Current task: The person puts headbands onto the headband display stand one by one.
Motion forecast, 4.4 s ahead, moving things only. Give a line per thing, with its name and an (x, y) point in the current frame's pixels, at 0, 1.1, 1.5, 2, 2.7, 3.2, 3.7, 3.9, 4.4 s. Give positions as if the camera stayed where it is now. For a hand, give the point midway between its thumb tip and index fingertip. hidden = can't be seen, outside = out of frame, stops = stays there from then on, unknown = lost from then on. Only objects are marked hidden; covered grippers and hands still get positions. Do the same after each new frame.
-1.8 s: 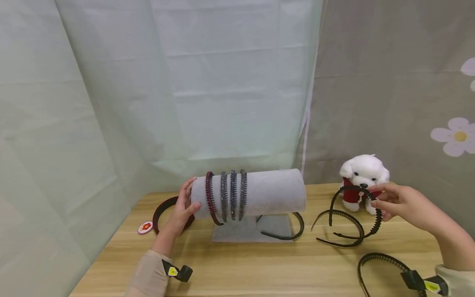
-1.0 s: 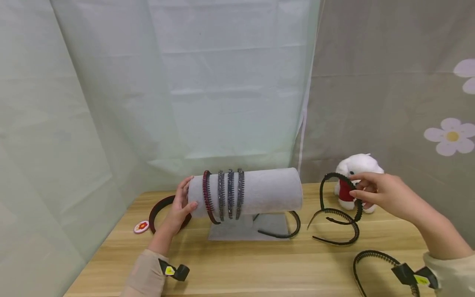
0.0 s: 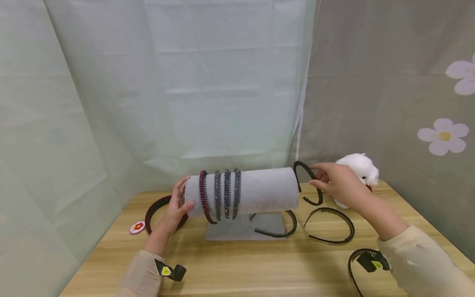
black toothed headband: (312, 175) (294, 181) (293, 181) (291, 182) (292, 185) (290, 186) (287, 187) (285, 187) hidden
right hand: (302, 176) (285, 181) (285, 183) (282, 182) (279, 182) (278, 186) (274, 185) (272, 184) unknown

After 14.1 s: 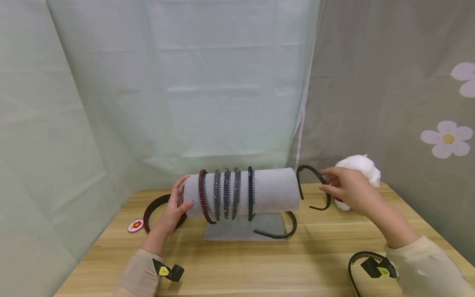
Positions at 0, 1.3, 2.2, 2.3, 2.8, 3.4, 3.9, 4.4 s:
black toothed headband: (323, 180) (289, 184) (288, 186) (288, 187) (285, 187) (279, 187) (270, 189) hidden
right hand: (312, 182) (282, 189) (276, 190) (276, 191) (274, 189) (266, 186) (257, 184) unknown

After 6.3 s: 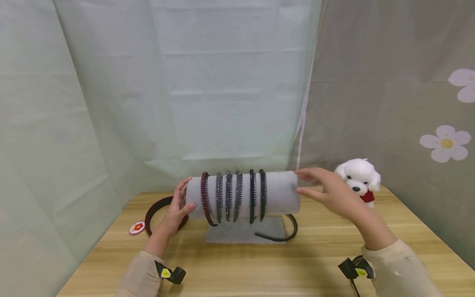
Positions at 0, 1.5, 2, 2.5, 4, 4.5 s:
black toothed headband: (295, 227) (295, 227) (295, 227) (295, 226) (313, 212) (321, 200)
right hand: (289, 182) (292, 210) (287, 220) (286, 223) (304, 208) (310, 195)

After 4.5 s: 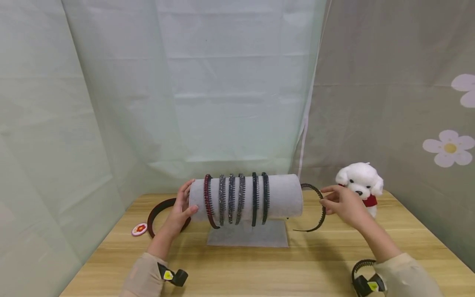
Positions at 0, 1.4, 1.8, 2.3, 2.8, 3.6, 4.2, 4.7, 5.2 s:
black toothed headband: (324, 204) (302, 183) (298, 190) (292, 192) (293, 193) (290, 193) (285, 193) (279, 193) (276, 193)
right hand: (313, 198) (294, 186) (289, 192) (287, 194) (280, 196) (277, 194) (272, 191) (266, 188) (264, 184)

